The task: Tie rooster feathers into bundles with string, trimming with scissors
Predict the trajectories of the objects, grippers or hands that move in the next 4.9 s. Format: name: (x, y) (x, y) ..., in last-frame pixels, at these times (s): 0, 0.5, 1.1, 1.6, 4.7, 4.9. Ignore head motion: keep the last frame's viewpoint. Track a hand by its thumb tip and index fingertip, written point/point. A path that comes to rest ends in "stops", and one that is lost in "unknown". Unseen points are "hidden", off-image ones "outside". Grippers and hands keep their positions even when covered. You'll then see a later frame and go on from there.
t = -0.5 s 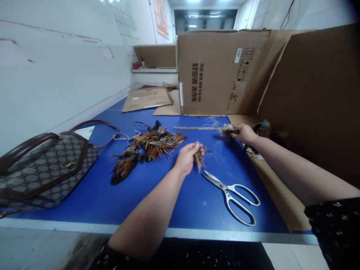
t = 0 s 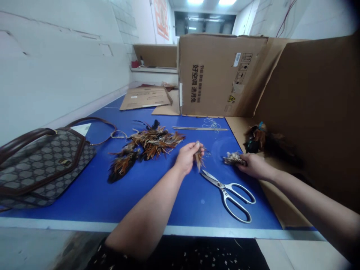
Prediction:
small brown feather bundle: (199, 156) (191, 153) (190, 153) (190, 153) (192, 155) (192, 155)
large bunch of brown feathers with pale ends: (235, 160) (226, 131) (214, 139) (234, 138) (233, 142) (233, 142)
left hand: (201, 143)/(201, 146) (193, 139)/(193, 142) (192, 140)/(192, 143) (193, 140)/(193, 144) (196, 142)/(196, 145) (197, 142)/(196, 145)
right hand: (238, 164)/(239, 165) (224, 134)/(226, 134) (216, 143)/(217, 143) (237, 140)/(239, 138) (257, 158)/(257, 159) (263, 150)/(264, 151)

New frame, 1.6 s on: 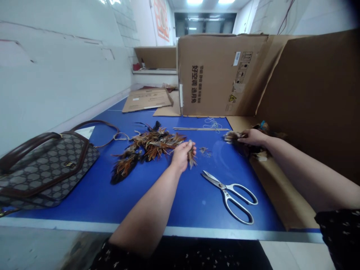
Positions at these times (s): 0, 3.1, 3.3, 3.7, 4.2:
right hand: (238, 140)/(241, 138) (260, 158)/(260, 160) (265, 151)/(266, 151) (246, 137)/(245, 136) (254, 144)/(254, 144)

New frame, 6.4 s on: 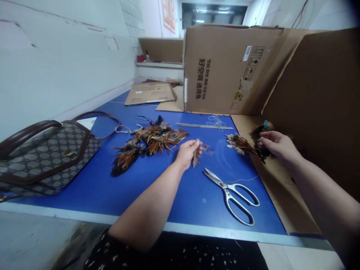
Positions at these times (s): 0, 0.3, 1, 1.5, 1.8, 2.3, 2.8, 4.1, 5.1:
small brown feather bundle: (196, 154) (199, 155) (212, 159) (209, 158) (203, 155) (209, 166) (209, 162) (210, 161) (206, 164)
left hand: (202, 141)/(201, 144) (205, 142)/(205, 145) (218, 151)/(219, 154) (215, 148)/(214, 149) (206, 140)/(205, 145) (221, 155)/(217, 161) (220, 155)/(215, 161) (217, 157)/(216, 161) (217, 154)/(213, 159)
right hand: (258, 139)/(259, 136) (221, 150)/(220, 149) (220, 154)/(220, 149) (217, 157)/(216, 153) (219, 156)/(218, 157) (221, 157)/(216, 151) (223, 156)/(219, 151) (226, 150)/(226, 155) (220, 160)/(214, 150)

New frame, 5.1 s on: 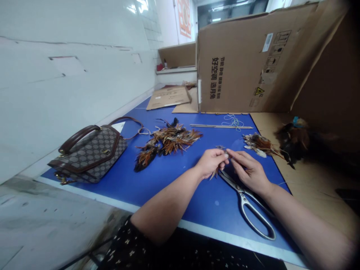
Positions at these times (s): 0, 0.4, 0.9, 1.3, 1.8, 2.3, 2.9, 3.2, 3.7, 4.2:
small brown feather bundle: (219, 166) (219, 167) (218, 166) (215, 162) (216, 161) (216, 161) (225, 165) (228, 164) (223, 166) (224, 169)
left hand: (231, 155)/(227, 161) (232, 156)/(228, 161) (231, 156)/(227, 162) (226, 149)/(225, 153) (224, 148)/(224, 152) (225, 146)/(225, 150) (235, 154)/(235, 155) (237, 156)/(237, 158) (234, 154)/(232, 161) (236, 159)/(233, 165)
right hand: (235, 162)/(227, 151) (235, 161)/(229, 150) (234, 162)/(226, 151) (246, 155)/(244, 146) (243, 155)/(240, 152) (240, 155)/(240, 157) (234, 157)/(234, 157) (232, 157)/(235, 161) (234, 159)/(234, 156) (236, 159)/(233, 153)

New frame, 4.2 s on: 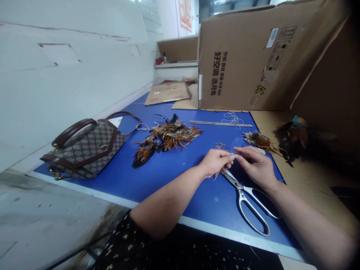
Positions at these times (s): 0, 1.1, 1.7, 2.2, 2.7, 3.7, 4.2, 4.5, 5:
small brown feather bundle: (224, 167) (227, 162) (224, 165) (222, 158) (222, 158) (223, 159) (227, 160) (227, 159) (226, 157)
left hand: (237, 157)/(233, 162) (235, 157)/(233, 164) (235, 154)/(232, 160) (230, 148)/(230, 154) (230, 147)/(229, 153) (230, 147)/(230, 154) (235, 150)/(236, 156) (235, 150)/(236, 152) (230, 145)/(230, 149)
right hand: (237, 156)/(234, 151) (238, 157)/(233, 154) (237, 159)/(231, 155) (260, 147)/(257, 144) (253, 151)/(252, 149) (268, 141)/(265, 140) (249, 156)/(238, 153) (246, 158)/(235, 155) (239, 157)/(236, 157)

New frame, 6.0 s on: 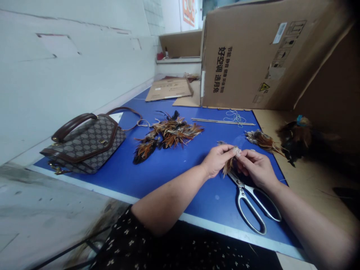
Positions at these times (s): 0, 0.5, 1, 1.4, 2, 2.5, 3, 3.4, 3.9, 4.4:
small brown feather bundle: (230, 160) (227, 162) (228, 161) (226, 162) (227, 170) (226, 165) (226, 166) (226, 165) (226, 165) (224, 163)
left hand: (240, 150)/(239, 152) (239, 149)/(236, 155) (240, 154)/(237, 157) (238, 152)/(235, 155) (244, 162)/(237, 166) (240, 152)/(234, 160) (241, 153)/(235, 160) (241, 153)/(235, 160) (240, 152)/(235, 160) (237, 149)/(233, 158)
right hand: (237, 156)/(239, 163) (238, 155)/(239, 152) (239, 155)/(239, 152) (239, 158)/(234, 151) (243, 159)/(240, 161) (242, 157)/(238, 149) (242, 158)/(236, 149) (242, 158)/(235, 148) stops

